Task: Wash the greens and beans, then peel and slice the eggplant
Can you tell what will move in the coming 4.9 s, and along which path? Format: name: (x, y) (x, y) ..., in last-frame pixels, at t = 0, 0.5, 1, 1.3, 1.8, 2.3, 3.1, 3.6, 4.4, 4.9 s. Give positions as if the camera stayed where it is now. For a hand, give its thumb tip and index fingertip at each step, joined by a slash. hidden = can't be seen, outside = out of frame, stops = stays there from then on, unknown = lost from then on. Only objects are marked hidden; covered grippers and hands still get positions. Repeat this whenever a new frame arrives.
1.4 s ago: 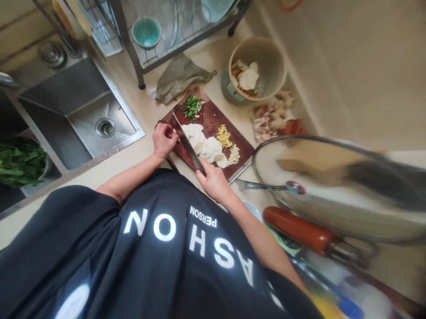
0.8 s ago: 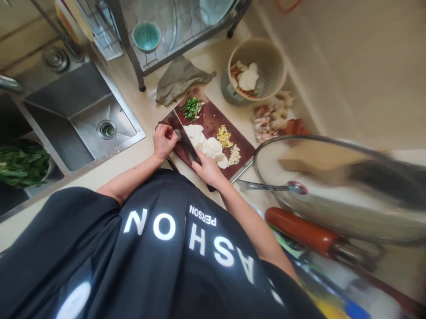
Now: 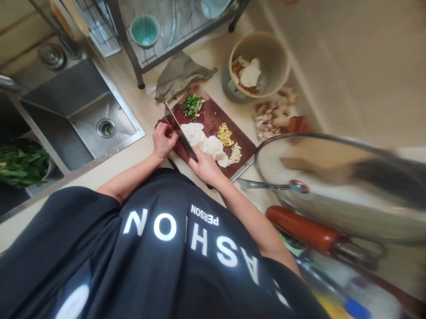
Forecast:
cleaver with black handle: (180, 133) (187, 134) (184, 138) (181, 134) (176, 128) (183, 132) (176, 129) (202, 123) (220, 162) (240, 202)
left hand: (172, 134)/(171, 132) (173, 134)/(172, 133) (173, 134)/(171, 133) (173, 134)/(171, 133) (173, 136)/(171, 134) (173, 136)/(173, 135) (172, 137)/(171, 136) (169, 125)/(168, 125) (203, 119)/(199, 114) (212, 181)/(229, 177)
right hand: (189, 159)/(184, 149) (196, 163)/(191, 151) (196, 165)/(190, 154) (193, 162)/(187, 152) (184, 153)/(181, 146) (190, 157)/(185, 147) (184, 154)/(181, 147) (211, 155)/(214, 148) (236, 194)/(235, 182) (228, 223)/(228, 228)

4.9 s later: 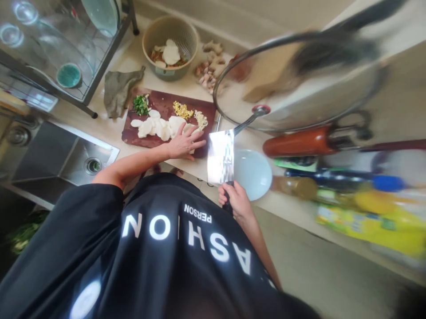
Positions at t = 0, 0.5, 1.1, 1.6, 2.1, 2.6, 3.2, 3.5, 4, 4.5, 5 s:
cleaver with black handle: (221, 159) (209, 158) (187, 154) (191, 110) (183, 47) (188, 104) (172, 134) (170, 150) (182, 63) (200, 39) (206, 72)
bunch of white eggplant slices: (176, 127) (185, 136) (182, 130) (183, 78) (170, 42) (167, 57) stops
bunch of white eggplant slices: (153, 127) (153, 127) (153, 127) (153, 127) (153, 127) (153, 127) (153, 125) (156, 127) (173, 33) (170, 52) (170, 57)
left hand: (194, 158)/(204, 146) (193, 154)/(197, 135) (193, 143)/(188, 125) (194, 88)/(192, 71) (178, 33)/(174, 27) (139, 57)/(139, 59) (166, 133)/(149, 118) (168, 130)/(157, 120) (187, 36)/(173, 29) (175, 47)/(170, 37) (156, 88)/(159, 87)
right hand: (220, 182)/(226, 188) (211, 179)/(215, 183) (191, 165)/(197, 166) (192, 124)/(201, 126) (181, 69)/(191, 73) (196, 125)/(203, 129) (179, 151)/(185, 151) (174, 156)/(181, 154) (181, 85)/(192, 88) (196, 74)/(203, 84) (204, 106)/(211, 114)

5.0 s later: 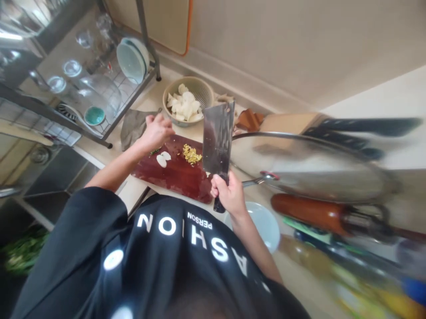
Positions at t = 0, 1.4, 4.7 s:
cleaver with black handle: (218, 142) (211, 170) hidden
left hand: (170, 136)/(173, 135) (189, 104)/(193, 101) unknown
right hand: (213, 174)/(218, 178) (209, 197)/(211, 197) (254, 256)/(255, 257)

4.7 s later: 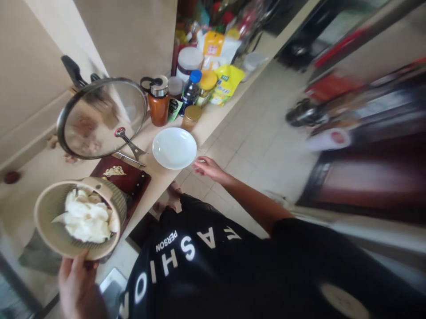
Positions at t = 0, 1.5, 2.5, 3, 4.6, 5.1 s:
pale blue plate: (174, 148) (224, 217) outside outside outside outside
right hand: (193, 162)/(196, 161) (236, 207)/(228, 200) outside unknown

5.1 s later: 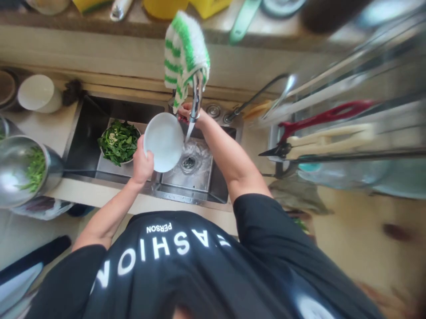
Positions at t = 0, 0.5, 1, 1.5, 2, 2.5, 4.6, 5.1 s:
pale blue plate: (163, 142) (176, 192) (197, 272) outside outside (286, 310) (195, 312) (195, 312)
dark red cutting board: (287, 248) (287, 248) (287, 248) (287, 248) (289, 244) (304, 248) hidden hidden
chrome faucet handle: (178, 108) (190, 106) (183, 104) stops
right hand: (175, 109)/(177, 113) (194, 113)/(196, 109) (192, 221)/(191, 225) (246, 266)/(238, 265) (265, 261)/(269, 256) (275, 254)/(283, 251) (179, 230)/(187, 220) (175, 232)/(184, 219)

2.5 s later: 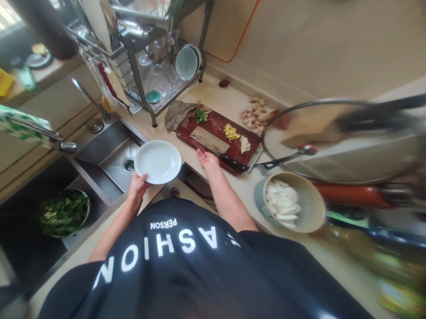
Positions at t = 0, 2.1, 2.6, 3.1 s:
pale blue plate: (158, 162) (117, 213) stops
right hand: (204, 154)/(204, 149) (127, 203)/(134, 194) (126, 208)/(135, 197) (51, 246)/(45, 228)

